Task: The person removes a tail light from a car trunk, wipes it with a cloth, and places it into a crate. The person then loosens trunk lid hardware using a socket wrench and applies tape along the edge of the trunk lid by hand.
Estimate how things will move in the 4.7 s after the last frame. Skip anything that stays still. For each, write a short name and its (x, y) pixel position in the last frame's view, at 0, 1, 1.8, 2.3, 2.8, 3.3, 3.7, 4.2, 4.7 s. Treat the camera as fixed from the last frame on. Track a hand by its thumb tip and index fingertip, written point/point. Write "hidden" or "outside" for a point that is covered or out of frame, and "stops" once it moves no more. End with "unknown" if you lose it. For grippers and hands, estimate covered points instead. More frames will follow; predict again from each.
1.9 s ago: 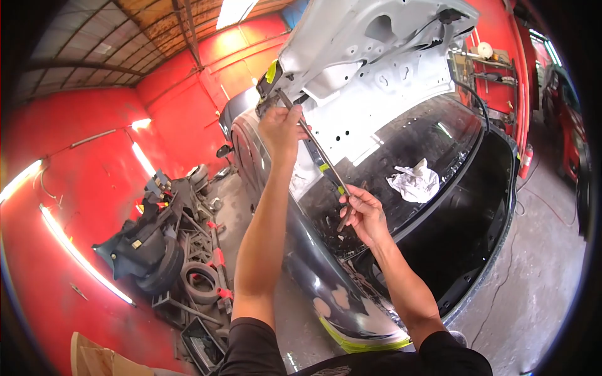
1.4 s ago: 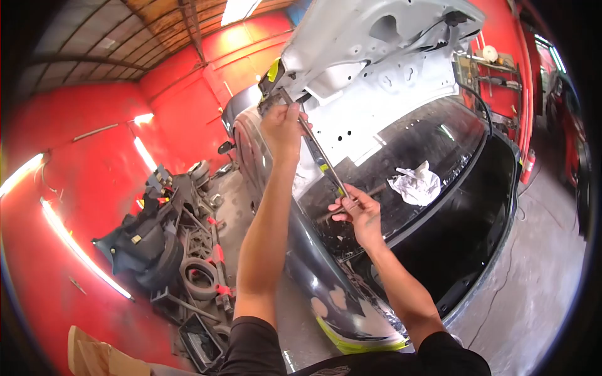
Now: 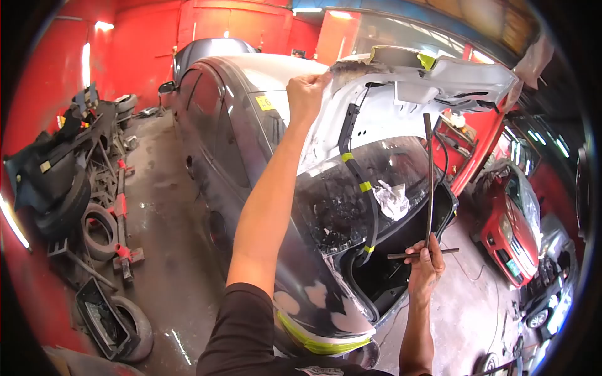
metal T-handle socket wrench: (431, 193) (421, 174) (438, 164) (443, 157) (439, 152) (435, 152) (436, 155) (425, 160) (434, 160)
left hand: (329, 80)/(324, 85) (358, 120)/(354, 104) (417, 127)/(411, 109) (427, 126)/(420, 106) (421, 124)/(416, 105) (417, 120)/(412, 102) (425, 142)/(414, 129) (422, 139)/(417, 134) (423, 133)/(415, 131)
right hand: (426, 250)/(430, 233) (418, 232)/(419, 216) (408, 207)/(405, 193) (407, 204)/(402, 190) (403, 204)/(397, 189) (397, 198)/(388, 187) (394, 204)/(406, 190) (401, 228)/(389, 217) (403, 220)/(408, 209)

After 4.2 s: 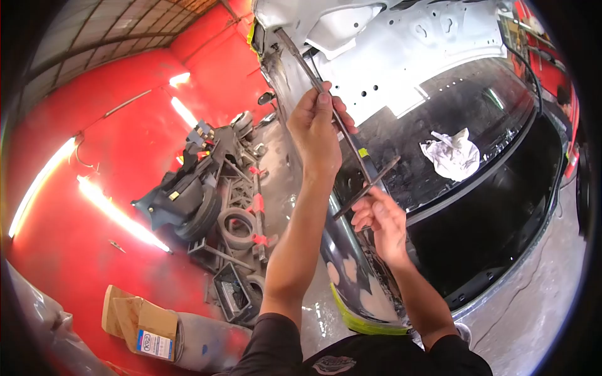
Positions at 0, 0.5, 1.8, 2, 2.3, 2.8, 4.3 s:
metal T-handle socket wrench: (337, 118) (337, 115) (468, 166) (444, 160) (439, 163) (428, 164) (393, 194)
left hand: (325, 94)/(332, 88) (321, 88)/(329, 85) (355, 126)/(359, 121) (357, 143)/(360, 136) (346, 163)/(350, 157) (371, 203)/(371, 198) (256, 72)/(247, 62)
right hand: (378, 203)/(367, 189) (372, 193)/(367, 180) (453, 177)/(454, 176) (427, 172)/(430, 171) (417, 175)/(421, 179) (409, 168)/(419, 171) (289, 39)/(291, 54)

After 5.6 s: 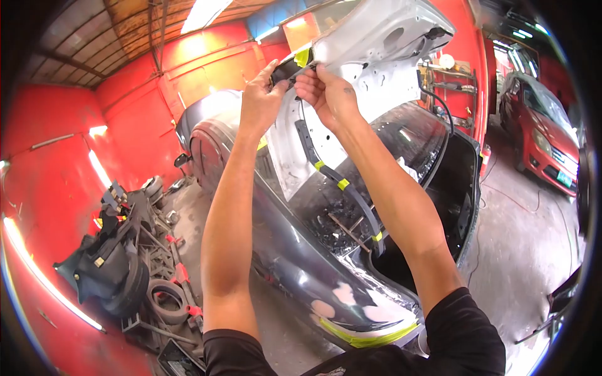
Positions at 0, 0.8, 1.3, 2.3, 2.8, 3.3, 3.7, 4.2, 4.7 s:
right hand: (317, 67)/(309, 72) (319, 69)/(310, 71) (309, 88)/(300, 95) (296, 80)/(290, 86) (298, 81)/(291, 87) (294, 82)/(290, 87) (296, 81)/(291, 86) (299, 81)/(293, 86) (373, 71)/(360, 84)

